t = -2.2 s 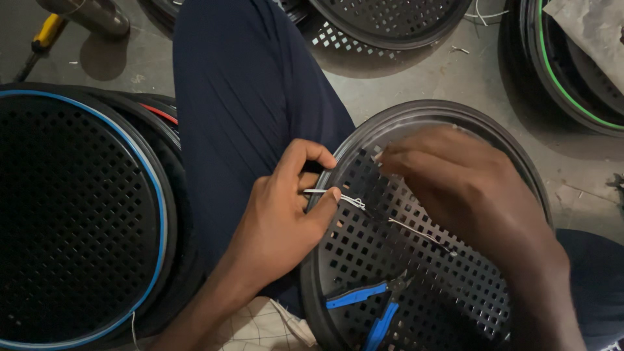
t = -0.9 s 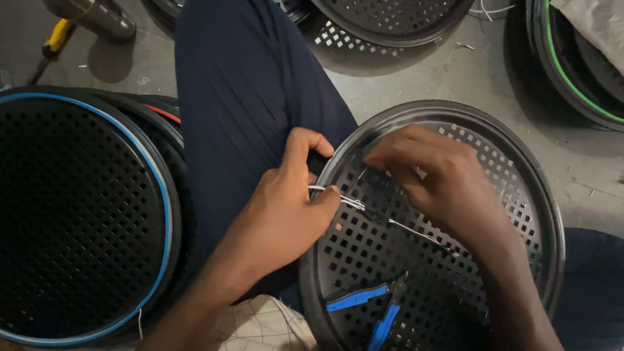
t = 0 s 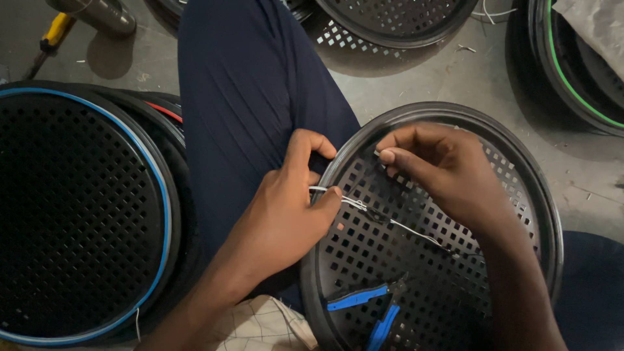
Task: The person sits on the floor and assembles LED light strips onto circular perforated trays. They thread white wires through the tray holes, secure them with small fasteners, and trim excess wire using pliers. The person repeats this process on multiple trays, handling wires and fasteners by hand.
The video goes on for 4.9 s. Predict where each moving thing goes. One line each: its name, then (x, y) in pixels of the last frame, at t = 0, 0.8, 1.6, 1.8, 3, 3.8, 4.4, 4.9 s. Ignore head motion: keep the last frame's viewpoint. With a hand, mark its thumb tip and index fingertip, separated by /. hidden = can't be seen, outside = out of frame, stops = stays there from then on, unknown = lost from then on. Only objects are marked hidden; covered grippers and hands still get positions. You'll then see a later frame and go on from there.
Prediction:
small black zip tie: (376, 156) (362, 167) (361, 179) (361, 183) (351, 194) (353, 190) (353, 191) (356, 202)
left hand: (336, 191)/(327, 152) (332, 195)/(327, 156) (337, 197)/(360, 166) (339, 197)/(359, 172) (336, 198)/(352, 182) (348, 196)/(354, 181) (349, 194)/(354, 181) (349, 203)/(351, 199)
right hand: (387, 158)/(381, 152) (369, 167)/(365, 164) (373, 180)/(365, 174) (376, 176)/(365, 170) (335, 234)/(343, 220) (341, 237)/(347, 224) (338, 235)/(345, 220) (366, 226)/(371, 218)

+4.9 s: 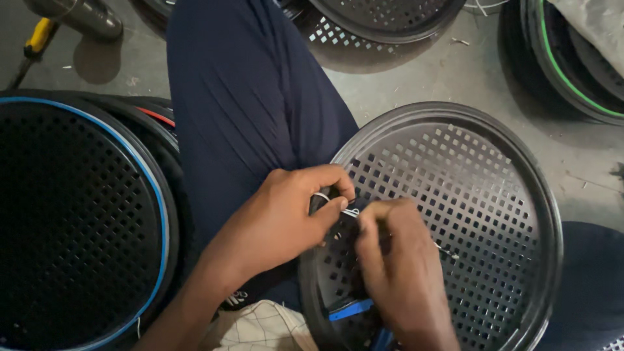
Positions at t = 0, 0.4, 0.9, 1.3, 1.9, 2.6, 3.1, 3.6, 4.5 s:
white wire: (350, 212) (347, 213) (348, 213) (327, 204) (327, 209) (343, 213) (347, 211) (338, 208) (351, 209)
left hand: (344, 203)/(346, 199) (343, 200)/(345, 196) (345, 203)/(348, 201) (349, 205)/(353, 195) (347, 213)/(352, 204) (340, 230)/(350, 207) (347, 223)/(354, 201) (349, 222)/(352, 205) (340, 212)/(341, 203)
right hand: (361, 225)/(366, 216) (357, 234)/(346, 221) (344, 236)/(346, 227) (353, 220)/(348, 222) (360, 221)/(351, 221) (362, 218)/(370, 207) (361, 222)/(364, 219) (359, 218)/(363, 201) (385, 224)/(393, 203)

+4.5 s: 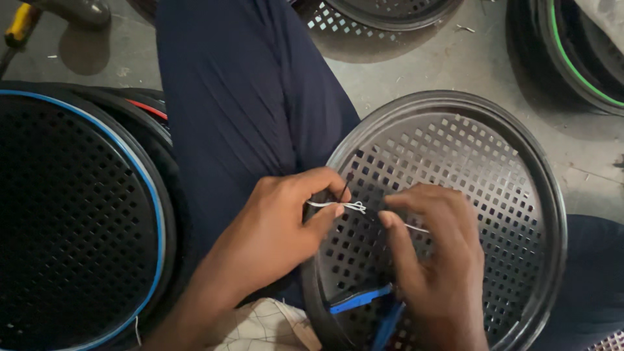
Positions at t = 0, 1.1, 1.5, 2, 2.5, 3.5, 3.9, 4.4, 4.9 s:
black perforated round tray: (435, 227) (435, 226) (431, 224) (428, 224) (431, 225) (441, 234) (450, 234) (463, 239) (457, 242)
blue-handled cutting pliers: (382, 302) (382, 302) (382, 302) (382, 302) (382, 302) (382, 302) (382, 302) (382, 302) (387, 280)
small black zip tie: (344, 191) (344, 190) (337, 196) (333, 196) hidden hidden hidden hidden hidden
white wire: (351, 206) (326, 195) (338, 199) (336, 200) (347, 206) stops
left hand: (340, 209)/(341, 199) (331, 201)/(331, 186) (331, 200)/(329, 188) (326, 197)/(323, 188) (333, 202)/(338, 185) (330, 208)/(318, 160) (350, 222)/(358, 193) (346, 220)/(346, 211) (327, 236)/(332, 225)
right hand: (386, 220)/(394, 199) (350, 212)/(355, 190) (358, 197)/(352, 184) (361, 202)/(346, 187) (402, 198)/(405, 188) (547, 237)/(546, 230) (436, 258)/(455, 224) (419, 290)/(424, 290) (349, 292)/(391, 275)

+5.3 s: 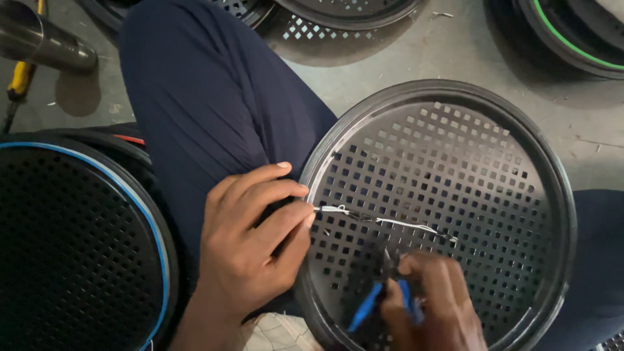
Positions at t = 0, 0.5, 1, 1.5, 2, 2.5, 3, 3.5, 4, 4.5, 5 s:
black perforated round tray: (435, 220) (434, 219) (431, 214) (426, 207) (429, 209) (426, 214) (426, 212) (427, 207) (425, 203) (422, 204) (422, 208)
blue-handled cutting pliers: (387, 290) (367, 285) (320, 262) (320, 254) (322, 257) (325, 261) (328, 254) (332, 252) (333, 251) (320, 273) (385, 261)
left hand: (308, 215)/(308, 209) (314, 194)/(318, 181) (312, 193)/(315, 181) (313, 193)/(313, 180) (313, 191)/(313, 179) (313, 183)/(313, 177) (313, 182)/(313, 178) (314, 183)/(315, 176) (315, 182)/(314, 174) (316, 176)/(313, 174) (315, 176)/(314, 170)
right hand: (388, 285)/(405, 264) (370, 278)/(358, 268) (328, 222)/(307, 250) (330, 214)/(306, 248) (332, 221)/(310, 248) (335, 219)/(313, 254) (338, 218)/(312, 250) (335, 215)/(317, 257) (337, 216)/(318, 247) (328, 236)/(312, 275) (401, 266)/(373, 233)

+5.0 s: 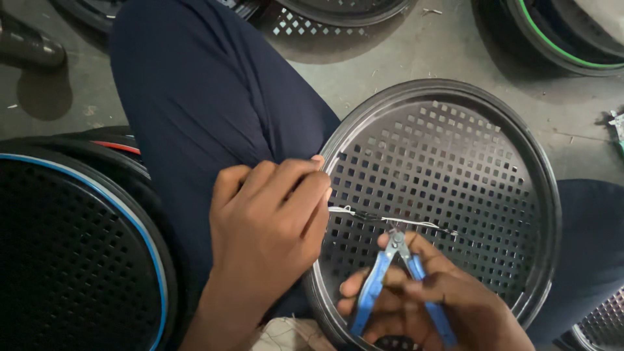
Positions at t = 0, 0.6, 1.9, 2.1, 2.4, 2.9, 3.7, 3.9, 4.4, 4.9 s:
black perforated round tray: (433, 218) (444, 229) (453, 230) (451, 231) (449, 230) (443, 232) (445, 234) (444, 233) (443, 230) (442, 228)
blue-handled cutting pliers: (398, 273) (420, 304) (366, 254) (347, 258) (346, 254) (347, 284) (343, 284) stops
left hand: (327, 190)/(327, 184) (334, 192)/(340, 177) (354, 197)/(348, 191) (352, 196)/(349, 192) (349, 195)/(346, 191) (351, 195)/(353, 184) (349, 195)/(348, 187) (349, 197)/(350, 187) (347, 197)/(348, 189) (344, 195)/(347, 185)
right hand: (413, 276)/(380, 243) (455, 293)/(382, 241) (335, 263)/(345, 235) (334, 253)/(354, 254) (336, 255)/(357, 255) (341, 257)/(345, 285) (351, 242)/(318, 273) (354, 244)/(321, 271) (349, 240)/(301, 273) (343, 235)/(321, 277)

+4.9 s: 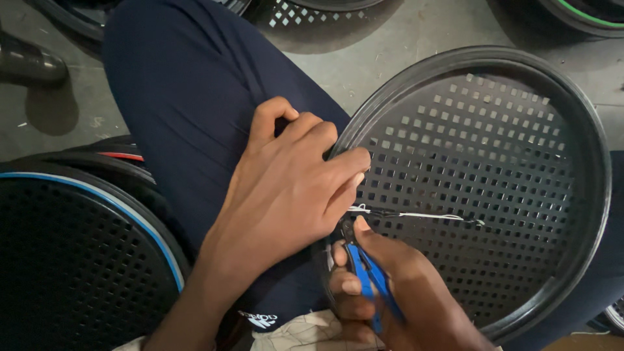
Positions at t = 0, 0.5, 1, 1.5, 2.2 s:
black perforated round tray: (463, 200) (460, 202) (465, 210) (476, 198) (487, 188)
blue-handled cutting pliers: (363, 264) (354, 269) (357, 295) (464, 250) (518, 231)
left hand: (355, 177)/(358, 166) (354, 175)/(353, 171) (362, 176)/(355, 174) (366, 165)/(359, 156) (380, 153)/(369, 149)
right hand: (358, 220)/(339, 264) (349, 226)/(347, 276) (360, 286)/(372, 269) (507, 229)/(417, 222) (559, 222)/(473, 209)

